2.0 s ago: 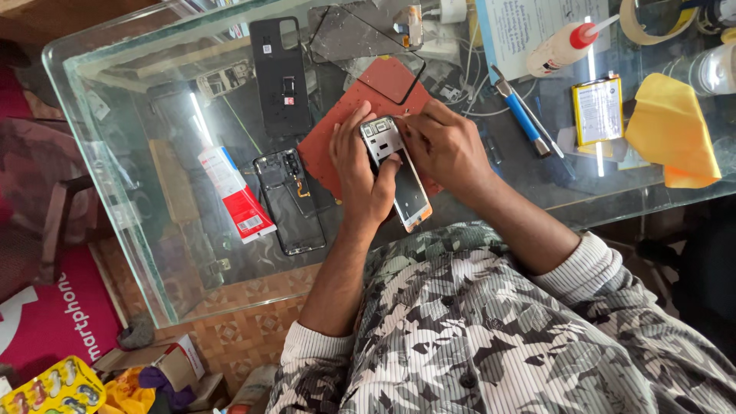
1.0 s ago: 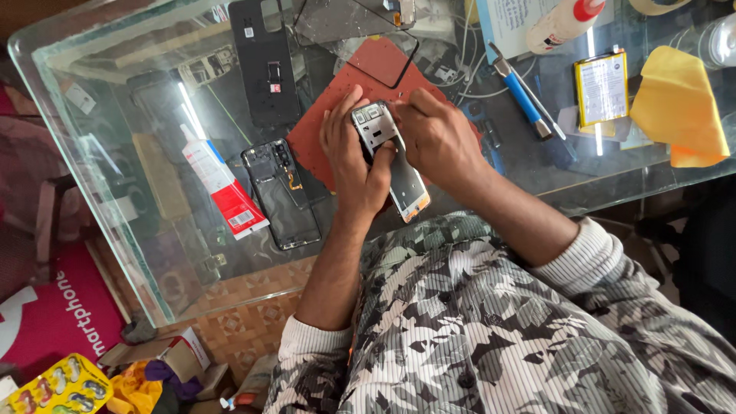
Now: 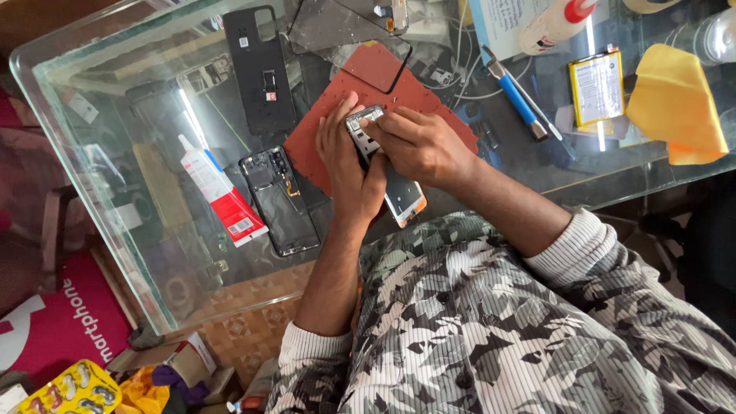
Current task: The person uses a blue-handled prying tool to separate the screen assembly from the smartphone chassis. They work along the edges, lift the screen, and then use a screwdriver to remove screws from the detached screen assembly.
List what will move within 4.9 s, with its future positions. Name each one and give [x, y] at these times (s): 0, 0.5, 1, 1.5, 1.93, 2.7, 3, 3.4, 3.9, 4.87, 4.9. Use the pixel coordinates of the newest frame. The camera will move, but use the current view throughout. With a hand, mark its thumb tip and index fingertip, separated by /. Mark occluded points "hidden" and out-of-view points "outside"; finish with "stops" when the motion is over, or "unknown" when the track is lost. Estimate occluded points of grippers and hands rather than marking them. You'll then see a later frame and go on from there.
white smartphone chassis with orange end: [386, 166] [387, 152] [391, 150] [404, 165] [411, 173] [356, 211] [348, 208] [345, 189] [353, 174] [369, 165] [370, 164]
blue-handled prying tool: [516, 99] [516, 99] [516, 99] [516, 99] [524, 100] [364, 148] [354, 146] [351, 131] [376, 128] [432, 209] [433, 205]
metal tweezers with black grip: hidden hidden [398, 111] [500, 164] [504, 155] [474, 158] stops
left hand: [381, 149]/[361, 107] [382, 135]/[361, 92] [392, 133]/[366, 89] [403, 150]/[380, 111] [409, 158]/[385, 120] [345, 187]/[321, 147] [342, 186]/[309, 146] [335, 168]/[307, 123] [349, 158]/[323, 116] [366, 152]/[343, 118] [366, 152]/[343, 118]
right hand: [386, 145]/[365, 119] [389, 127]/[376, 105] [405, 115]/[402, 108] [497, 162]/[494, 156] [522, 132]/[530, 118] [348, 178]/[334, 159] [343, 179]/[333, 164] [340, 162]/[325, 146] [372, 152]/[365, 125] [437, 212]/[424, 191] [439, 213]/[427, 194]

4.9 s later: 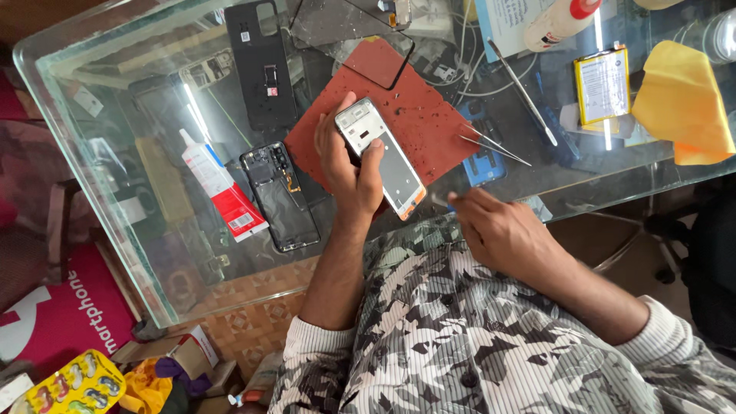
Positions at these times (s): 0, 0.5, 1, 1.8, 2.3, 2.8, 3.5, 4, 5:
white smartphone chassis with orange end: [381, 158] [381, 171] [384, 173] [401, 166] [372, 143] [366, 148] [368, 158] [348, 145] [336, 130]
blue-handled prying tool: [449, 206] [448, 174] [450, 189] [449, 189] [439, 190] [429, 153] [407, 164] [369, 125] [354, 108]
left hand: [376, 143]/[349, 102] [382, 168]/[335, 150] [387, 166]/[346, 160] [400, 158]/[370, 156] [370, 140]/[324, 123] [366, 145]/[320, 129] [361, 150]/[331, 119] [341, 133]/[315, 102] [324, 116]/[303, 83]
right hand: [461, 217]/[448, 194] [460, 192]/[453, 169] [452, 204]/[447, 184] [454, 200]/[450, 181] [444, 195]/[439, 181] [435, 171]/[433, 147] [423, 180]/[414, 156] [391, 144]/[371, 116] [332, 113]/[309, 92]

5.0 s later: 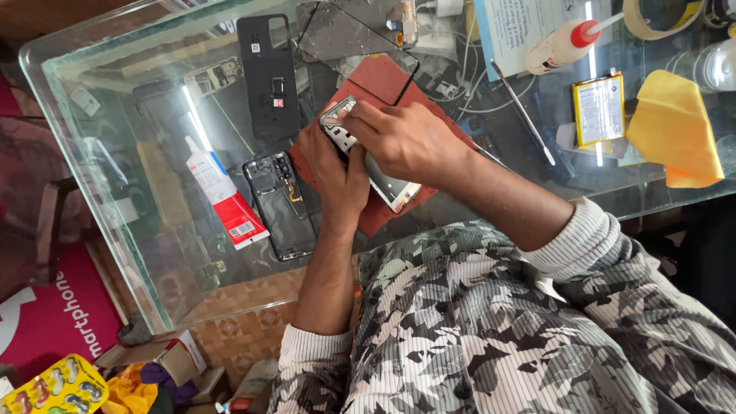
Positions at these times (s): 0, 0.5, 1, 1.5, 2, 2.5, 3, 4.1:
white smartphone chassis with orange end: [370, 155] [370, 152] [384, 164] [406, 182] [404, 180] [403, 171] [404, 171] [450, 256]
blue-handled prying tool: [392, 135] [386, 127] [453, 203] [397, 141] [404, 138] [431, 183] [454, 222] [493, 240]
left hand: [359, 141]/[340, 108] [363, 138]/[339, 103] [380, 149]/[359, 118] [404, 168]/[392, 135] [404, 164]/[392, 134] [404, 157]/[391, 126] [405, 156]/[391, 123] [449, 269]/[450, 215]
right hand: [370, 140]/[350, 119] [405, 144]/[395, 123] [471, 209]/[455, 193] [411, 156]/[407, 143] [417, 148]/[410, 131] [469, 208]/[458, 199] [466, 230]/[453, 214] [475, 246]/[480, 233]

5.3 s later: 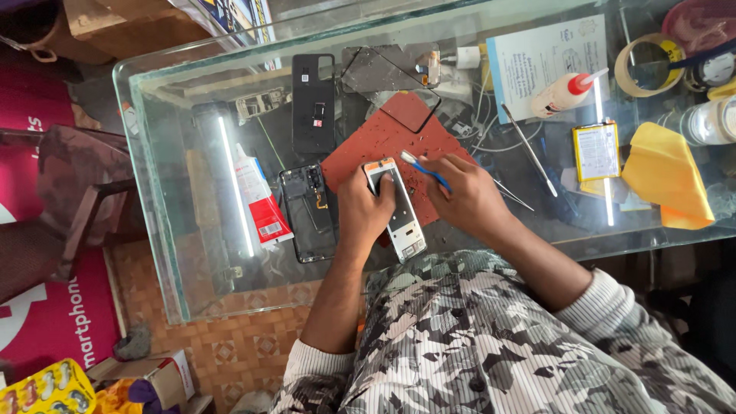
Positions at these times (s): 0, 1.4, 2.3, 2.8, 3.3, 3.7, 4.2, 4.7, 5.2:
white smartphone chassis with orange end: [394, 209] [404, 189] [416, 183] [431, 182] [462, 165] [453, 161] [449, 165] [457, 167] [459, 169]
blue-handled prying tool: [430, 173] [416, 169] [451, 223] [523, 144] [528, 148] stops
metal tweezers with black grip: [506, 191] [506, 191] [506, 191] [502, 168] [496, 168] [480, 160] [473, 166] [480, 165] [490, 186]
left hand: [388, 175]/[387, 167] [396, 158]/[398, 152] [410, 153]/[410, 148] [425, 156]/[425, 146] [459, 137]/[458, 133] [450, 135]/[448, 133] [446, 137]/[443, 137] [453, 140]/[452, 137] [457, 143]/[456, 139]
right hand: [429, 180]/[422, 161] [426, 186]/[424, 173] [474, 229]/[456, 209] [494, 175]/[501, 160] [489, 167]/[488, 156] [471, 157]/[468, 146] [467, 159]/[462, 150] [475, 158]/[468, 151] [474, 154]/[468, 145]

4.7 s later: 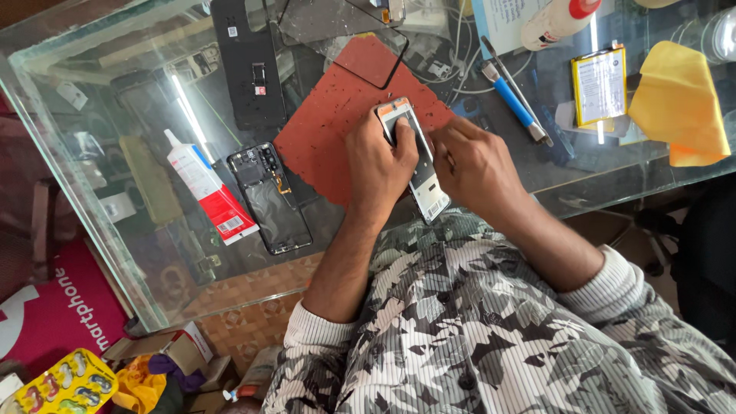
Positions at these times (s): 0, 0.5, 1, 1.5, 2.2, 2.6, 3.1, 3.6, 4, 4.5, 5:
white smartphone chassis with orange end: [413, 159] [417, 161] [425, 156] [433, 161] [422, 162] [418, 157] [415, 154] [413, 158] [407, 153] [408, 160] [408, 160]
metal tweezers with black grip: [446, 155] [464, 181] [480, 205] [494, 226] [492, 215] [485, 210] [467, 195] [420, 118] [422, 118] [431, 137] [430, 136]
left hand: [402, 118]/[400, 112] [409, 121]/[407, 114] [416, 117]/[413, 113] [425, 126]/[423, 116] [407, 130]/[403, 120] [406, 126]/[401, 123] [405, 121]/[400, 121] [402, 123]/[400, 112] [397, 119]/[392, 113] [397, 127]/[395, 116] [398, 127]/[394, 124]
right hand: [438, 145]/[425, 135] [436, 138]/[426, 124] [444, 135]/[435, 125] [488, 220]/[476, 206] [483, 210]/[481, 197] [477, 205]/[475, 194] [468, 204]/[460, 189] [423, 128]/[414, 110] [417, 119]/[409, 107] [421, 130]/[413, 118] [421, 132]/[416, 123]

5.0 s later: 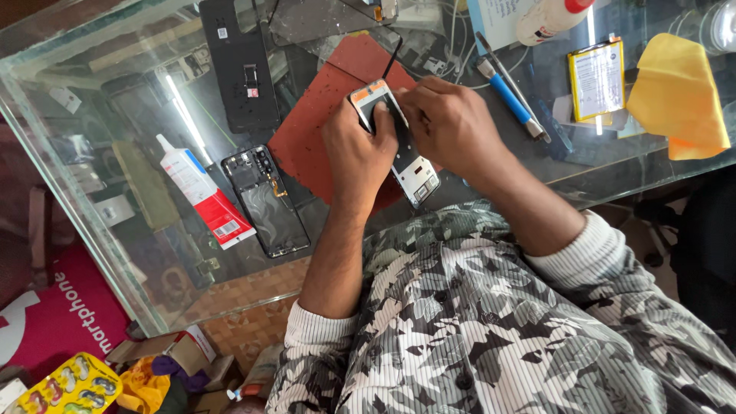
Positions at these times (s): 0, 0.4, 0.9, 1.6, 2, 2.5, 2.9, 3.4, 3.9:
white smartphone chassis with orange end: [394, 143] [394, 141] [394, 141] [392, 140] [392, 145] [407, 142] [406, 149] [433, 183] [418, 221]
blue-handled prying tool: [509, 98] [509, 98] [509, 98] [509, 98] [509, 98] [509, 98] [509, 98] [509, 98] [466, 123]
metal tweezers with black grip: [417, 113] [437, 109] [419, 110] [419, 112] [416, 120] [465, 114] [507, 108] [562, 102] [578, 127]
left hand: [382, 105]/[377, 102] [382, 104]/[377, 103] [381, 103]/[380, 93] [379, 103]/[376, 103] [379, 109]/[374, 114] [394, 105]/[387, 105] [394, 113]/[386, 120] [424, 147]/[423, 127] [406, 179]/[403, 159]
right hand: [407, 110]/[401, 100] [426, 104]/[421, 96] [407, 99]/[399, 85] [404, 104]/[393, 90] [402, 116]/[395, 107] [428, 125]/[421, 121] [442, 157]/[446, 157] [574, 138]/[579, 119] [491, 176]/[496, 153]

